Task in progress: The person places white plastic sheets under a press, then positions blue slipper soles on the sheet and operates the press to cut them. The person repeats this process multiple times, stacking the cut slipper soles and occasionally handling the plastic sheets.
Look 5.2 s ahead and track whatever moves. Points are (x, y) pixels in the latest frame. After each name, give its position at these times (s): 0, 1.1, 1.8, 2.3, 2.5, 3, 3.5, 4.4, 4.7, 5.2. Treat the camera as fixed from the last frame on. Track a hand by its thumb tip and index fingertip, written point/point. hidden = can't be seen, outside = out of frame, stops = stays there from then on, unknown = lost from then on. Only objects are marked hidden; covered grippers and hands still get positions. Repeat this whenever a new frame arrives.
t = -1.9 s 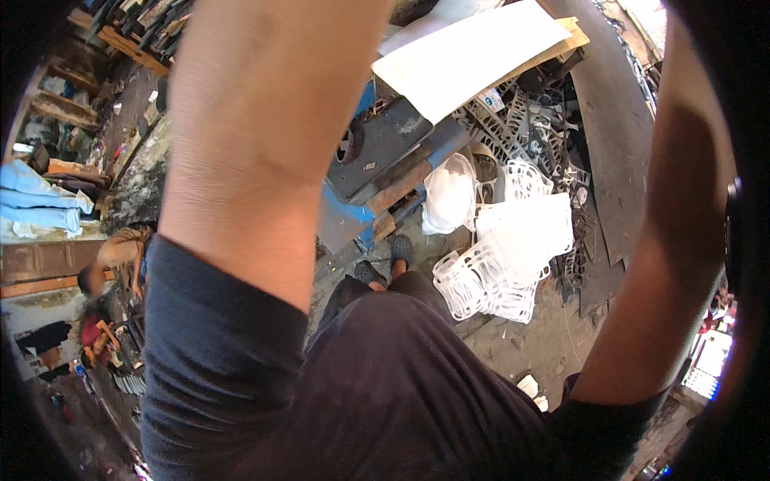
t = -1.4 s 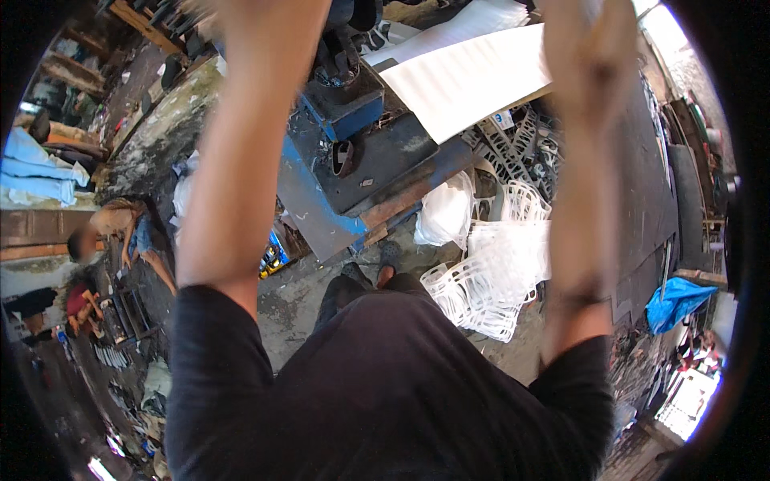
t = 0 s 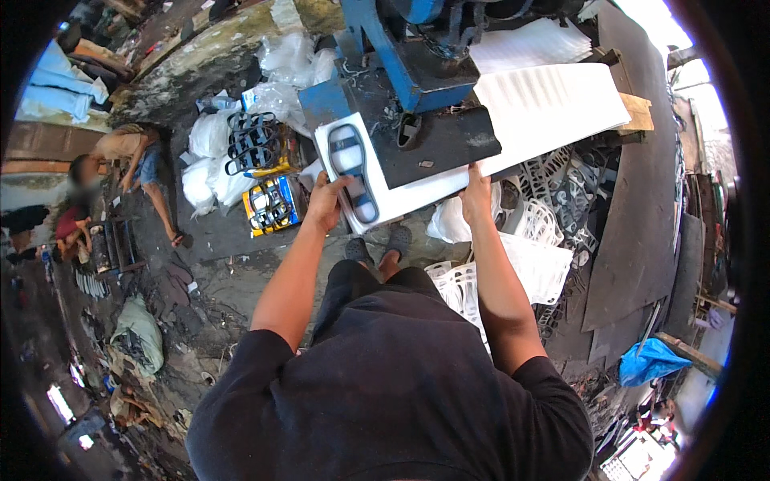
long white foam sheet: (511, 118) (513, 103) (503, 117) (503, 117) (503, 117) (503, 117) (518, 106) (524, 107) (521, 112) (497, 116)
blue sole-shaped cutting die: (353, 174) (394, 183) (449, 245) (423, 237) (432, 233) (502, 212) (367, 175) (360, 162) (353, 170) (370, 199)
white foam sole cutout: (350, 166) (391, 181) (476, 227) (485, 205) (481, 210) hidden hidden hidden hidden hidden
left hand: (350, 175)/(345, 168) (326, 150)/(314, 145) (453, 264)/(469, 217) (442, 253)/(435, 207) (453, 247)/(440, 198) (443, 236)/(434, 199) (351, 174)/(354, 174) (345, 173)/(351, 172) (338, 178)/(341, 175) (346, 168)/(349, 161)
right hand: (474, 162)/(470, 162) (405, 159)/(423, 140) (480, 237)/(468, 234) (493, 199)/(501, 186) (493, 199)/(494, 199) (520, 227)/(506, 206) (367, 219)/(378, 182) (359, 208)/(377, 187) (511, 160)/(511, 170) (529, 145)/(524, 154)

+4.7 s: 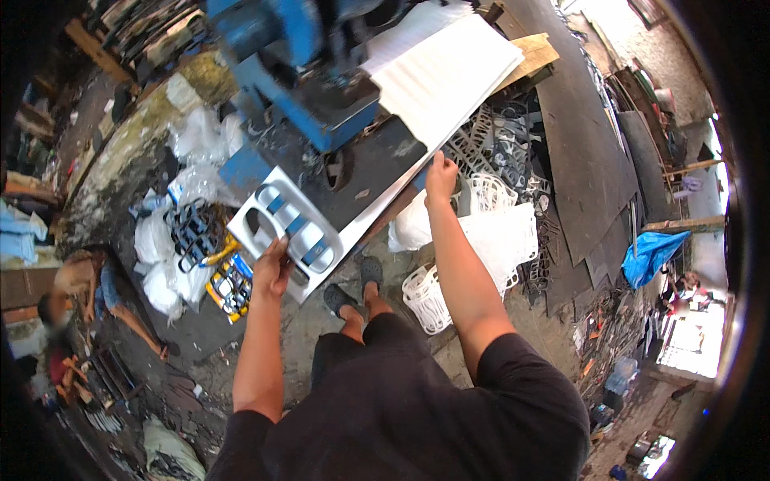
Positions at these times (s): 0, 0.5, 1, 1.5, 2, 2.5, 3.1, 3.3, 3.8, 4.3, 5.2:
long white foam sheet: (427, 102) (406, 116) (414, 105) (431, 104) (432, 101) (433, 103) (428, 107) (430, 103) (419, 101) (408, 90) (453, 103)
blue sole-shaped cutting die: (295, 226) (322, 246) (340, 240) (339, 215) (343, 212) (346, 215) (341, 221) (339, 222) hidden hidden hidden
left hand: (283, 241)/(286, 235) (287, 227)/(287, 220) (275, 189)/(269, 184) (285, 165)/(284, 160) (284, 169)/(283, 157) (287, 170)/(283, 153) (280, 165)/(279, 157) (263, 174)/(258, 166) (273, 171)/(302, 177) (262, 166)/(297, 160) (621, 170)/(614, 151)
right hand: (436, 152)/(439, 160) (447, 129)/(446, 139) (414, 181)/(410, 184) (361, 230)/(355, 220) (365, 227)/(358, 221) (370, 230)/(365, 227) (345, 243)/(361, 211) (366, 230)/(382, 210) (382, 193)/(378, 198) (388, 185)/(382, 187) (628, 154)/(645, 145)

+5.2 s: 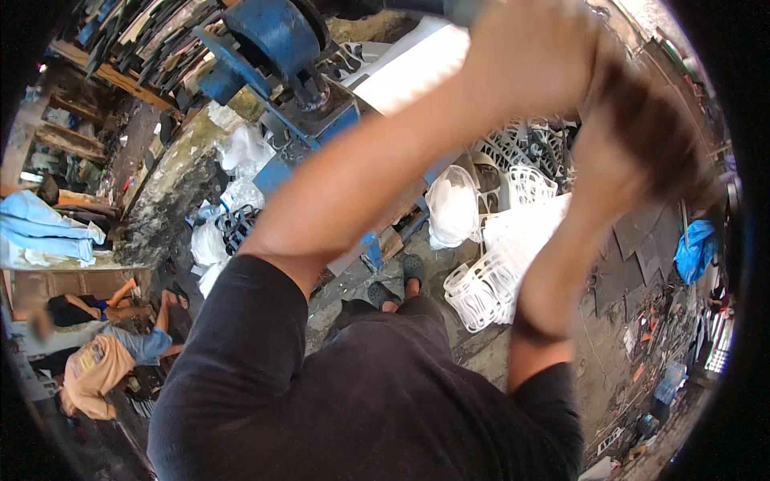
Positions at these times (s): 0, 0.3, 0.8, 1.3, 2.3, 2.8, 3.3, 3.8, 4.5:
long metal press lever: (505, 30) (457, 86) hidden hidden hidden hidden hidden hidden hidden
long white foam sheet: (407, 75) (407, 75) (407, 75) (407, 75) (414, 96) stops
blue sole-shaped cutting die: hidden hidden hidden hidden (352, 225) (296, 230) (286, 219) (290, 208) (412, 229)
white foam sole cutout: hidden hidden hidden hidden hidden hidden (289, 213) (297, 208) (425, 209)
left hand: (606, 118)/(596, 97) (515, 153)/(505, 140) unknown
right hand: (605, 94)/(628, 80) (489, 166)/(530, 149) unknown

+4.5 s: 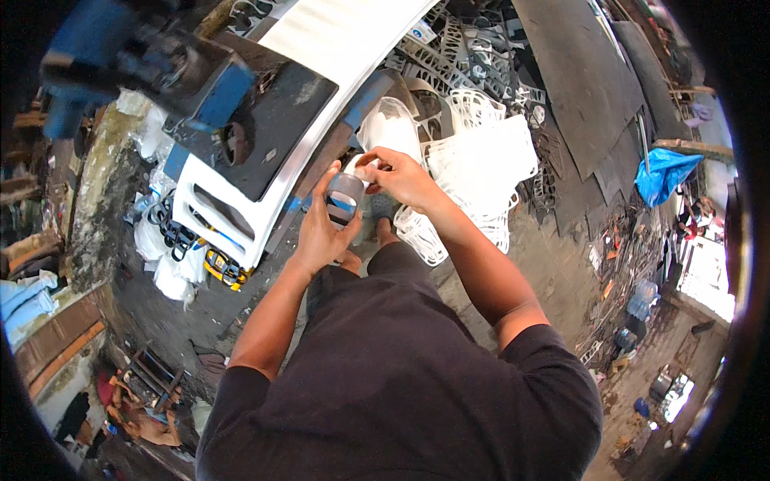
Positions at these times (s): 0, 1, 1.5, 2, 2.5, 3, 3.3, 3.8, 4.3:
long white foam sheet: (327, 46) (327, 46) (321, 33) (326, 37) (327, 35) (334, 30) (335, 35) (343, 42) (338, 38)
blue sole-shaped cutting die: (343, 198) (350, 167) (336, 148) (229, 192) (236, 182) (242, 187) (233, 198) (254, 208) (278, 188)
left hand: (356, 211)/(331, 165) (370, 178)/(328, 163) (230, 189)/(242, 187) (232, 200)/(236, 193) (235, 199)/(240, 193) (232, 207)/(234, 200) (225, 212)/(227, 202) (236, 189)/(238, 175) (213, 147)/(212, 145)
right hand: (362, 168)/(362, 166) (381, 161)/(368, 177) (340, 187)/(351, 134) (246, 228)/(235, 202) (251, 216)/(240, 192) (368, 100)/(380, 101) (382, 46)/(388, 56) (401, 41)/(412, 57) (298, 192)/(298, 187)

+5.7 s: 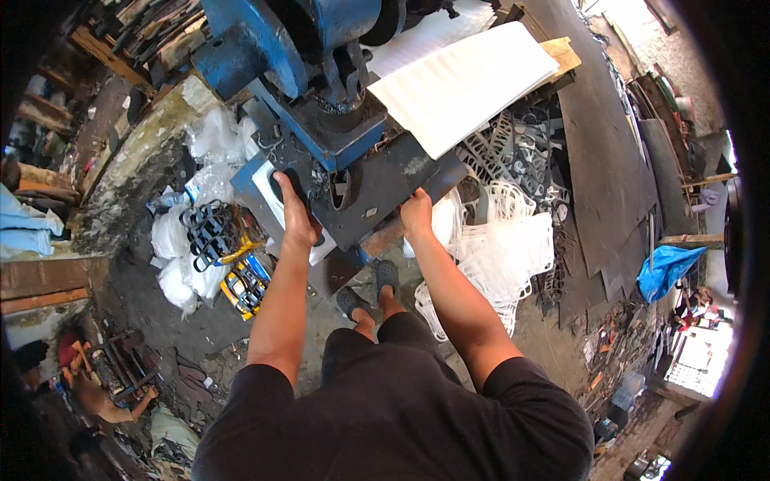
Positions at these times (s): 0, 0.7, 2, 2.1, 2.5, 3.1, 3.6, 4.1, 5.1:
long white foam sheet: (431, 106) (481, 131) (481, 131) (481, 131) (436, 111) (441, 131) stops
blue sole-shaped cutting die: hidden hidden hidden hidden hidden (329, 230) (309, 229) (293, 241) (397, 264)
white foam sole cutout: hidden hidden hidden hidden hidden hidden (305, 223) (281, 233) (399, 267)

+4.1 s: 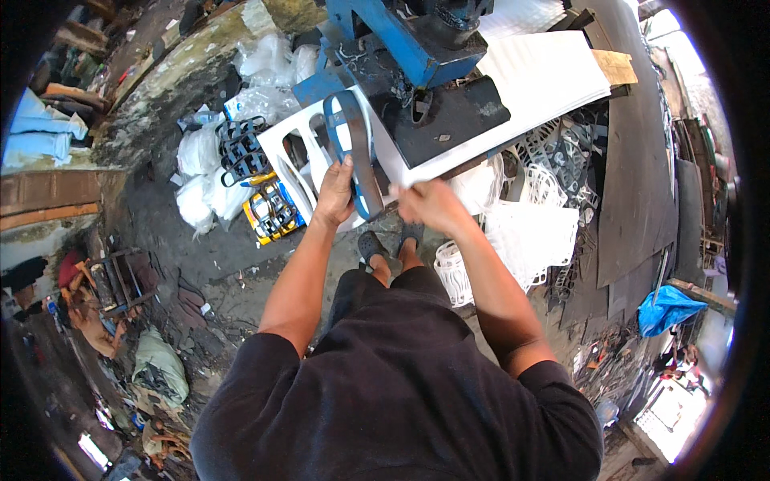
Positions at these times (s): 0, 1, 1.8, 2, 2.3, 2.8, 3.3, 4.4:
blue sole-shaped cutting die: (353, 154) (455, 199) (454, 215) (453, 215) (480, 197) (531, 192) (414, 171) (372, 151)
white foam sole cutout: (343, 142) (457, 201) (485, 167) (479, 180) hidden hidden hidden hidden
left hand: (348, 156)/(365, 160) (453, 223)/(456, 173) (458, 235)/(442, 197) (458, 234)/(439, 198) (491, 216)/(464, 178) (364, 148)/(353, 142) (364, 161)/(368, 158) (356, 168)/(358, 159)
right hand: (390, 180)/(404, 190) (471, 190)/(478, 173) (487, 165)/(492, 160) (495, 165)/(497, 166) (504, 195)/(492, 222) (555, 202)/(537, 177) (408, 221)/(429, 168) (397, 192)/(417, 173)

